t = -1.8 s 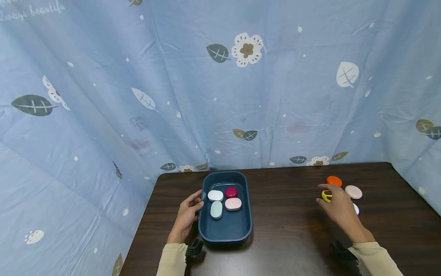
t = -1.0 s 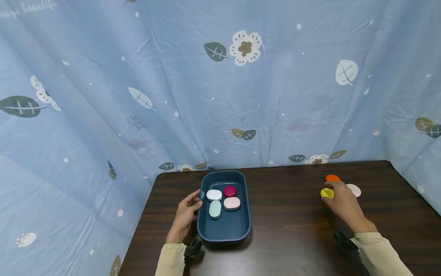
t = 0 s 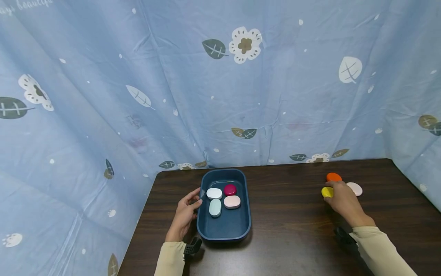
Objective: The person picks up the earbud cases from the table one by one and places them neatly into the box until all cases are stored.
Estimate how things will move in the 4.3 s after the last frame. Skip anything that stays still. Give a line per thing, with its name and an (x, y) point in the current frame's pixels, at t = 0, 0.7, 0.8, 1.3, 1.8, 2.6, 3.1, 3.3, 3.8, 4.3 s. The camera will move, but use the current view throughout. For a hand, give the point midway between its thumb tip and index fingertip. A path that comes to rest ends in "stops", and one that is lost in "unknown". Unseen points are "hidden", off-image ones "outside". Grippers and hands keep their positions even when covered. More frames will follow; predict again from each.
yellow round earbud case: (329, 192) (319, 192) (315, 192) (289, 192) (268, 192) (243, 196) (234, 203) (232, 204) (230, 208) (230, 213)
right hand: (328, 194) (320, 194) (316, 194) (287, 195) (266, 195) (240, 200) (230, 207) (228, 209) (226, 214) (228, 218)

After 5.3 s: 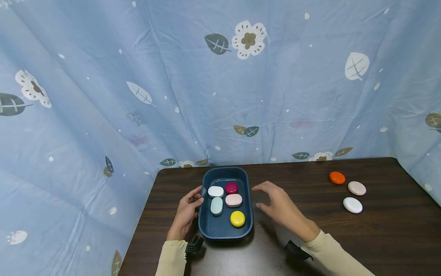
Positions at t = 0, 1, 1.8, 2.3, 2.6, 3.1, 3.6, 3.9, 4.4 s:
white round earbud case: (353, 205) hidden (352, 204) (352, 205) (348, 204) (315, 201) (277, 203) (264, 204) (243, 205)
right hand: (254, 200) (327, 200) (351, 202) (352, 206) (347, 205) (313, 203) (274, 206) (260, 206) (239, 209)

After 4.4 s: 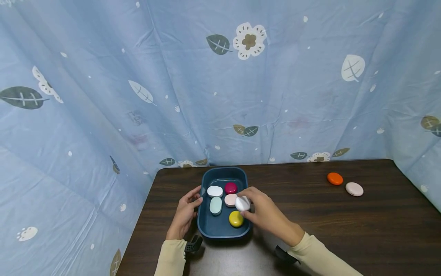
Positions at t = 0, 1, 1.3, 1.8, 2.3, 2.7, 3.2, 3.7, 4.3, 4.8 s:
white round earbud case: (243, 204) (220, 215) (218, 218) (214, 222) stops
right hand: (238, 207) (215, 220) (213, 223) (219, 216) (263, 196) (301, 190) (324, 189) (346, 188) (357, 189) (355, 189)

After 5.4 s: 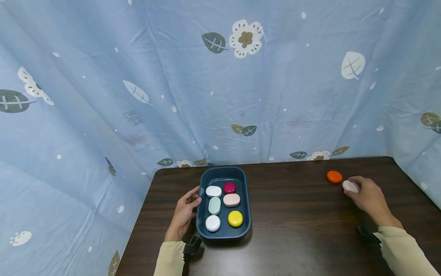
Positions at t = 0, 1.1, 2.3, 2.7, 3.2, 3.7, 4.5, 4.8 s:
pale pink round earbud case: (351, 187) (288, 187) (239, 207) (231, 215) (228, 220) (225, 230) stops
right hand: (353, 187) (286, 189) (235, 212) (227, 220) (223, 225) (223, 227) (282, 195) (304, 188)

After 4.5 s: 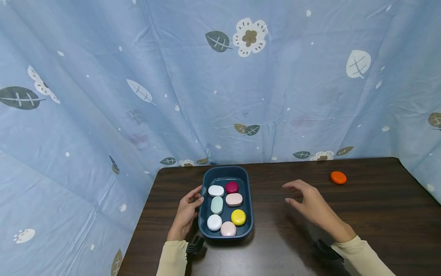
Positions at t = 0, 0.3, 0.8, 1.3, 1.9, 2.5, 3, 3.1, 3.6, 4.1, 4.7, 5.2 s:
orange round earbud case: (338, 177) (338, 177) (338, 177) (339, 177) (339, 177) (337, 177) (315, 175) (309, 175) (278, 180) (251, 189) (232, 203) (228, 212)
right hand: (285, 195) (308, 188) (330, 183) (338, 181) (340, 179) (337, 178) (313, 177) (307, 177) (275, 183) (248, 193) (228, 208) (225, 212)

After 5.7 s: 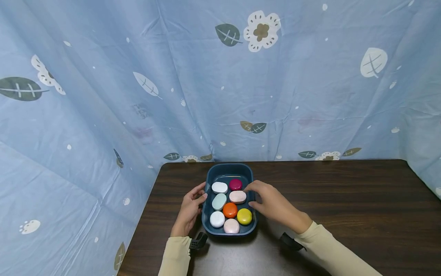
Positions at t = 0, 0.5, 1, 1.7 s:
right hand: (246, 200) (281, 194) (304, 195) (327, 199)

